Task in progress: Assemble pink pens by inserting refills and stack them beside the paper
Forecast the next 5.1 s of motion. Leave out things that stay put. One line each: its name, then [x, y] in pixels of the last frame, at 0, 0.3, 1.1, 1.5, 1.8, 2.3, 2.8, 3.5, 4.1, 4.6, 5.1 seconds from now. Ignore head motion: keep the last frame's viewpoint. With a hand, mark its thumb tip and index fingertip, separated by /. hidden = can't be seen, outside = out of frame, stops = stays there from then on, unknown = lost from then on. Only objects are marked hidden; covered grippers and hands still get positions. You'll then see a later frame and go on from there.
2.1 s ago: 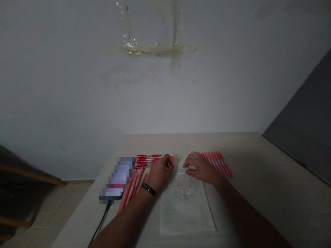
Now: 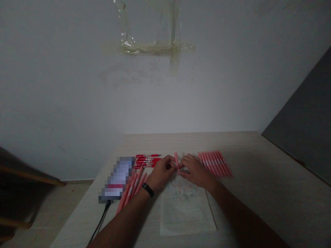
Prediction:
white pen refill: [182, 173] [182, 173] [182, 173] [182, 173] [182, 173] [182, 172] [182, 164] [178, 163] [178, 162] [180, 164] [180, 166]
pink pen barrel half: [182, 169] [184, 168] [187, 165] stops
left hand: [179, 167]/[177, 164] [177, 166]/[176, 163] [171, 168]/[173, 165] [171, 169]/[171, 168] [172, 167]/[170, 167] [176, 166]/[176, 168] [173, 167]/[173, 170] stops
right hand: [180, 175]/[181, 171] [183, 173]/[182, 169] [187, 166]/[191, 166] [192, 170]/[193, 170] [193, 173]/[193, 173] [190, 171]/[191, 171] [189, 164]/[189, 161] [190, 169]/[192, 171] [190, 164]/[191, 166] [191, 161]/[191, 163] [187, 165]/[188, 165]

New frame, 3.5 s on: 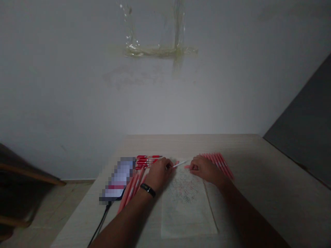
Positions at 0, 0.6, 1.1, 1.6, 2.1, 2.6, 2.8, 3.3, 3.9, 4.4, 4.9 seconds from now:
pink pen barrel half: [188, 167] [188, 167] [188, 167] [190, 167] [189, 166] [192, 158] [191, 159] [189, 161] [185, 165] stops
right hand: [192, 171]/[193, 172] [192, 166]/[192, 168] [193, 163]/[192, 165] [188, 167]/[190, 167] [191, 165]/[192, 166] [196, 157]/[195, 159] [195, 159]/[194, 159] [192, 160]/[191, 162] [187, 166]/[186, 165] [186, 166]/[184, 165] [185, 169]/[183, 168]

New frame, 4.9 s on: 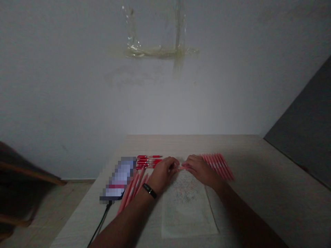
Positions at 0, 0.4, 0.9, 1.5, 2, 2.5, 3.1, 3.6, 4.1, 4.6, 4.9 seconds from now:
pink pen: [177, 165] [176, 164] [175, 166] [175, 161] [176, 162] [181, 164] stops
white pen refill: [179, 169] [176, 168] [182, 159] [184, 156] [184, 159] hidden hidden hidden hidden hidden hidden
pink pen barrel half: [185, 167] [185, 168] [189, 161] [193, 159] [192, 159] hidden hidden hidden hidden hidden hidden
left hand: [177, 171]/[179, 167] [181, 171]/[180, 162] [173, 168]/[172, 163] [169, 165]/[174, 162] [168, 165]/[173, 164] [172, 166]/[176, 166] [170, 164]/[175, 164] [170, 163]/[175, 163] [171, 163]/[175, 164] [171, 163]/[176, 165] [173, 165]/[177, 165]
right hand: [185, 169]/[183, 169] [185, 169]/[184, 169] [191, 163]/[188, 162] [196, 160]/[193, 159] [195, 160]/[191, 160] [191, 163]/[187, 162] [190, 163]/[189, 158] [191, 162]/[190, 160] [191, 159]/[192, 165] [192, 159]/[193, 167] [192, 162]/[192, 165]

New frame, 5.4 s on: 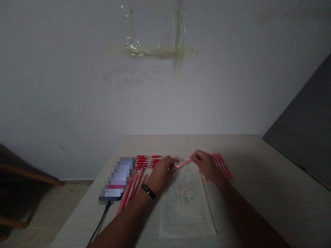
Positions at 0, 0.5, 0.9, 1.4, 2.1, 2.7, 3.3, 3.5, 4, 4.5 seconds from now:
pink pen: [184, 163] [170, 160] [171, 160] [173, 162] [173, 160] [185, 162] [182, 169] [183, 167] [183, 170] [187, 155]
left hand: [175, 169]/[180, 164] [178, 162]/[174, 162] [179, 164]/[176, 162] [180, 165]/[178, 163] [179, 163]/[177, 161] [175, 170]/[176, 166] [167, 170]/[175, 168] [166, 171]/[175, 168] [165, 171]/[175, 167] [173, 165]/[175, 163]
right hand: [192, 157]/[194, 162] [189, 164]/[185, 160] [187, 166]/[187, 166] [186, 165]/[186, 167] [187, 166]/[186, 165] [188, 160]/[185, 160] [183, 167]/[182, 170] [184, 166]/[181, 168] [184, 166]/[183, 169] [190, 157]/[192, 156]

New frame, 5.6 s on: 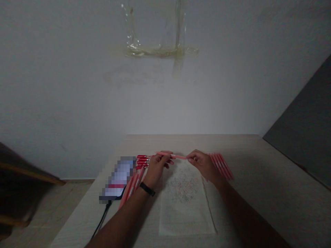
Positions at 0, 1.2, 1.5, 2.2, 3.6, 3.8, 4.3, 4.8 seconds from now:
pink pen: [174, 156] [173, 157] [172, 157] [176, 159] [226, 157] [230, 161] [230, 166] [231, 166]
left hand: [171, 154]/[173, 155] [172, 155]/[174, 156] [171, 155]/[173, 156] [178, 160]/[178, 159] [174, 169]/[176, 164] stops
right hand: [189, 159]/[187, 160] [187, 163]/[186, 163] [187, 162]/[185, 161] [182, 170]/[182, 168] [227, 162]/[228, 162] [232, 165]/[233, 166] [233, 168]/[234, 170] [233, 167]/[233, 168]

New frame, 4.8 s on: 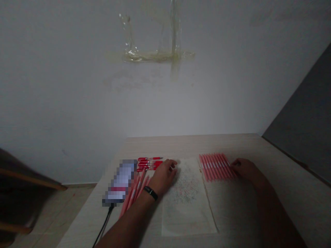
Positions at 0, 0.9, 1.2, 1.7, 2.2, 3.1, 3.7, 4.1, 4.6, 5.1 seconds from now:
pink pen: hidden hidden hidden hidden hidden [139, 194] [166, 189] [174, 166] [176, 162] [174, 160]
left hand: [175, 170]/[176, 166] [175, 171]/[177, 166] [175, 172]/[177, 171] [174, 173]/[175, 175] [159, 174]/[163, 171] [149, 177]/[151, 173] [170, 161]/[168, 166] [170, 157]/[169, 158] [179, 163]/[178, 165] [173, 158]/[172, 160]
right hand: [232, 167]/[233, 168] [230, 161]/[232, 165] [215, 159]/[217, 162] [185, 168]/[184, 170] [185, 172]/[185, 174] [185, 172]/[185, 175] [184, 173]/[184, 175] [183, 171]/[184, 174] [182, 168]/[182, 170] [184, 165]/[186, 170]

